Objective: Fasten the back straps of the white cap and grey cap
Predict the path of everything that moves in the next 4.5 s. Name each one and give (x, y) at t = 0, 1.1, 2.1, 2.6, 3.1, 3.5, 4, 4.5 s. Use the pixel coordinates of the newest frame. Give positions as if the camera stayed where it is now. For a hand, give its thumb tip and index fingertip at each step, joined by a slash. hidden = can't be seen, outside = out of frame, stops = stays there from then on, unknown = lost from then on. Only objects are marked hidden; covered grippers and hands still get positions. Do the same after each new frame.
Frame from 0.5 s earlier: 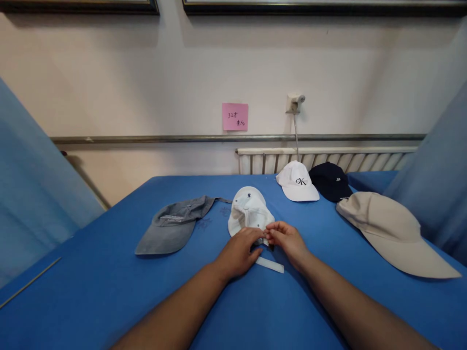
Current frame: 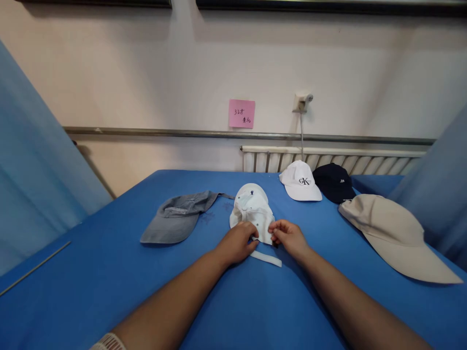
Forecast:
left hand: (256, 243)/(259, 239) (255, 238)/(254, 241) (259, 229)/(250, 232) (262, 233)/(254, 235) (260, 231)/(255, 231) (257, 236)/(258, 221) (263, 241)/(265, 229) (241, 226)/(247, 226)
right hand: (272, 230)/(271, 229) (267, 241)/(263, 237) (265, 239)/(261, 230) (264, 250)/(258, 242) (261, 243)/(257, 237) (263, 241)/(253, 230) (268, 232)/(266, 226) (266, 235)/(261, 228)

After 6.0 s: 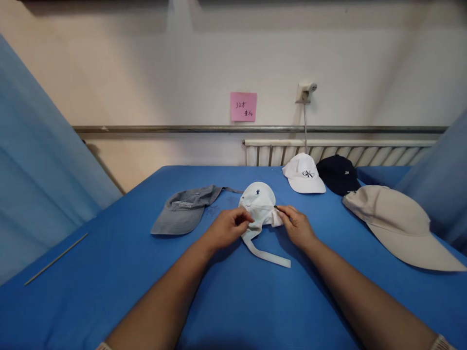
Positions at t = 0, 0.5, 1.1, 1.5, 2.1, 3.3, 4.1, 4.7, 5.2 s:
left hand: (249, 225)/(255, 224) (263, 258)/(269, 253) (248, 223)/(249, 218) (267, 226)/(264, 223) (266, 232)/(266, 227) (266, 230)/(263, 231) (257, 224)/(257, 226) (268, 281)/(274, 266) (268, 286)/(270, 275)
right hand: (280, 214)/(272, 209) (278, 215)/(271, 211) (271, 227)/(267, 221) (268, 233)/(266, 228) (268, 232)/(267, 228) (265, 234)/(264, 230) (276, 231)/(272, 223) (274, 228)/(271, 222) (273, 231)/(270, 226)

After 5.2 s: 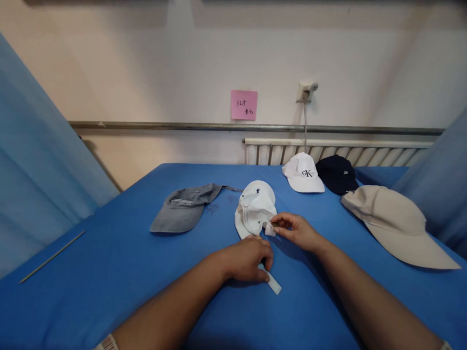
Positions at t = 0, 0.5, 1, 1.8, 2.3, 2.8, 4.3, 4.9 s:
left hand: (268, 284)/(270, 273) (262, 233)/(262, 233) (263, 227)/(259, 232) (265, 225)/(259, 232) (266, 230)/(258, 237) stops

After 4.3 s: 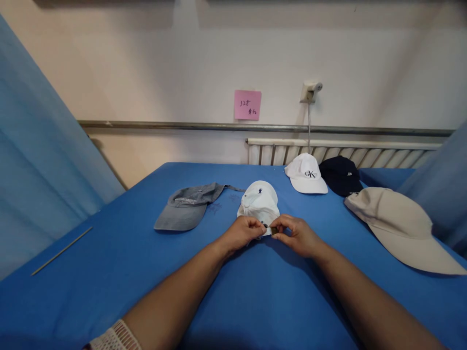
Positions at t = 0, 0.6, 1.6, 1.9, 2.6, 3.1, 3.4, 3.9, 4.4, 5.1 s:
left hand: (269, 230)/(262, 235) (269, 231)/(263, 235) (272, 234)/(266, 238) (270, 230)/(265, 235) (271, 230)/(267, 233) (271, 230)/(268, 233) (272, 230)/(268, 231) (272, 233)/(268, 227) (271, 235)/(271, 226) (269, 236)/(268, 234)
right hand: (275, 236)/(271, 231) (275, 236)/(271, 231) (273, 237)/(269, 233) (274, 234)/(271, 229) (274, 235)/(275, 228) (274, 234)/(276, 227) (274, 234)/(275, 227) (273, 234)/(273, 228) (272, 237)/(272, 229) (281, 212)/(279, 217)

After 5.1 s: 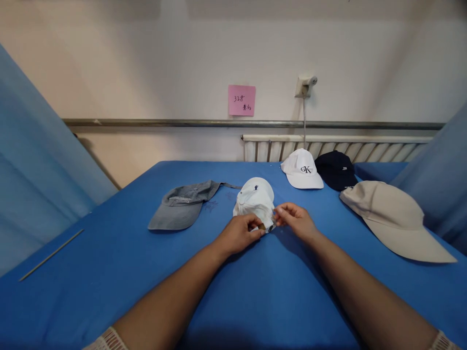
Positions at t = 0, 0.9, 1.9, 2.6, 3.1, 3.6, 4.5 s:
left hand: (264, 232)/(264, 231) (262, 233)/(262, 232) (264, 226)/(259, 225) (263, 221)/(257, 224) (263, 220)/(255, 218) stops
right hand: (276, 209)/(275, 213) (277, 224)/(279, 223) (279, 223)/(280, 226) (277, 212)/(275, 203) (273, 213)/(275, 206) (263, 216)/(271, 208) (266, 215)/(273, 206)

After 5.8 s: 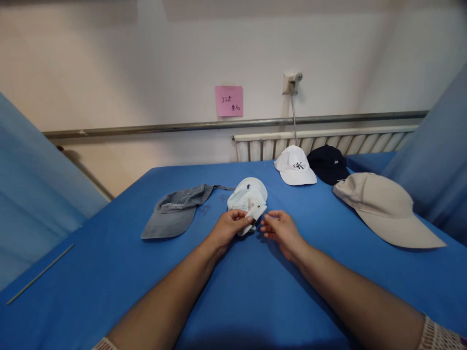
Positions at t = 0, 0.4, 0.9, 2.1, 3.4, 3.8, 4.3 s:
left hand: (256, 218)/(251, 220) (255, 220)/(250, 220) (255, 221)/(251, 221) (261, 226)/(257, 225) (261, 226)/(253, 226) (261, 225)/(253, 226) (251, 212)/(247, 215)
right hand: (260, 215)/(266, 215) (256, 221)/(260, 223) (258, 217)/(264, 221) (262, 212)/(267, 215) (262, 213)/(268, 215) (264, 211)/(269, 213) (263, 215)/(263, 208)

